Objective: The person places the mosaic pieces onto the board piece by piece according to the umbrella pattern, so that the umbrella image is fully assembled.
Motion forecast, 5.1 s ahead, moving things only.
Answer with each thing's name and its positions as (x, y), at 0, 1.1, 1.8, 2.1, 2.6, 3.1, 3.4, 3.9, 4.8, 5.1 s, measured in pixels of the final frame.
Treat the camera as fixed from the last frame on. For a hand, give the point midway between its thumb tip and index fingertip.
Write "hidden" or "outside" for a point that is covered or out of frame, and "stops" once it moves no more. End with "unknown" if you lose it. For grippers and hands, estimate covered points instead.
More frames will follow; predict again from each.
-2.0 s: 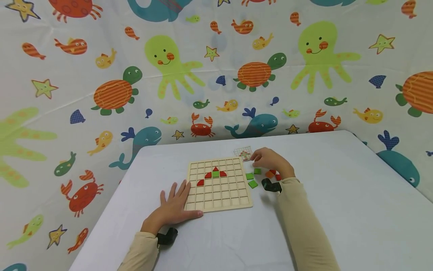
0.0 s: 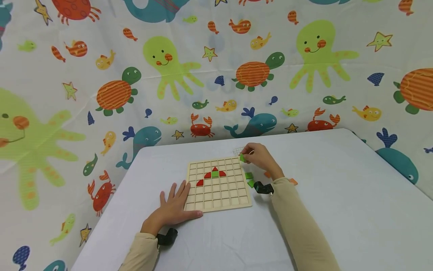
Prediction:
green square tile: (243, 158) (216, 164) (207, 178) (207, 181) stops
right hand: (240, 156) (212, 163) (204, 176) (204, 179) (203, 180) (202, 180) (203, 178) (216, 169) (254, 165) (255, 167)

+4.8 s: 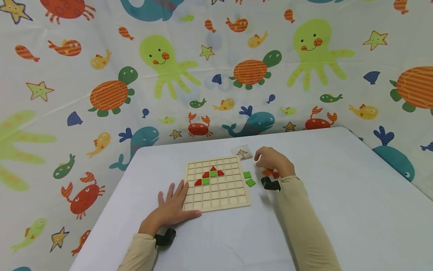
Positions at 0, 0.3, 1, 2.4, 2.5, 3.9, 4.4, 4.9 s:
orange square tile: (267, 172) (267, 172) (254, 166) (251, 164) (251, 162) (221, 156) (211, 166) (213, 177)
right hand: (252, 164) (254, 166) (249, 165) (248, 164) (247, 163) (217, 155) (207, 166) (210, 176)

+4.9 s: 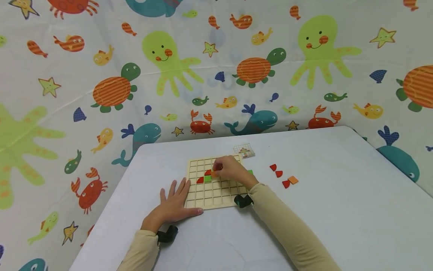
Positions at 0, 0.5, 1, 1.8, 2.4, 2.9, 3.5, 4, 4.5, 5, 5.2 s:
green square tile: (250, 172) (250, 172) (250, 172) (250, 172) (250, 172) (250, 172) (248, 172) (249, 169) (244, 158) (236, 156) (233, 156)
right hand: (210, 173) (212, 176) (211, 175) (220, 165) (231, 165) (244, 170) (245, 173) (246, 168) (240, 156) (233, 154) (229, 154)

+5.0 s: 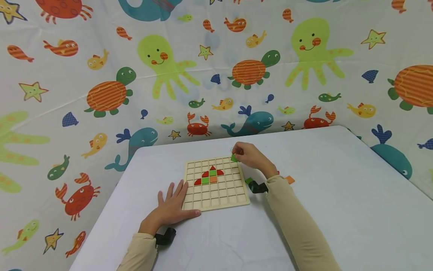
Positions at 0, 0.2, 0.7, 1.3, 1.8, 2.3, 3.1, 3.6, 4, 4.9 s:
green square tile: (234, 158) (231, 159) (225, 163) (221, 174) (222, 179) stops
right hand: (231, 156) (227, 156) (219, 161) (216, 172) (217, 177) (216, 177) (222, 171) (242, 160) (261, 162) (265, 165)

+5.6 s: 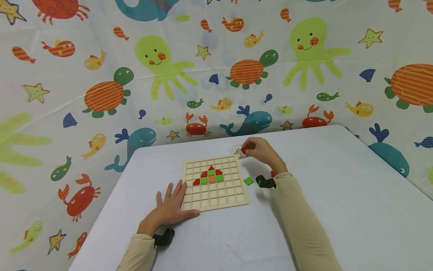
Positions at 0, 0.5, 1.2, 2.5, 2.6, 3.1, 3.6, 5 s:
red quarter-circle tile: (244, 151) (226, 160) (224, 165) (227, 175) stops
right hand: (241, 150) (222, 160) (221, 165) (224, 174) (224, 174) (223, 176) (222, 176) (234, 169)

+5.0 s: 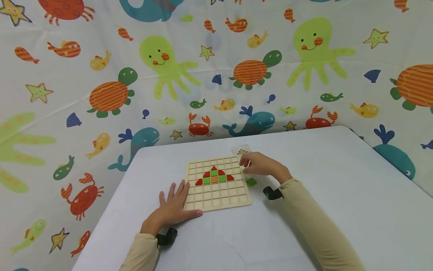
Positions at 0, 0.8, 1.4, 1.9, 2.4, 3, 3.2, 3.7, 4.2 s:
green square tile: (251, 182) (251, 181) (249, 179) (247, 178) (237, 176) (226, 180) (222, 182) (217, 185) (217, 186)
right hand: (238, 170) (247, 184) (245, 180) (243, 175) (233, 175) (223, 179) (219, 181) (213, 183) (213, 184)

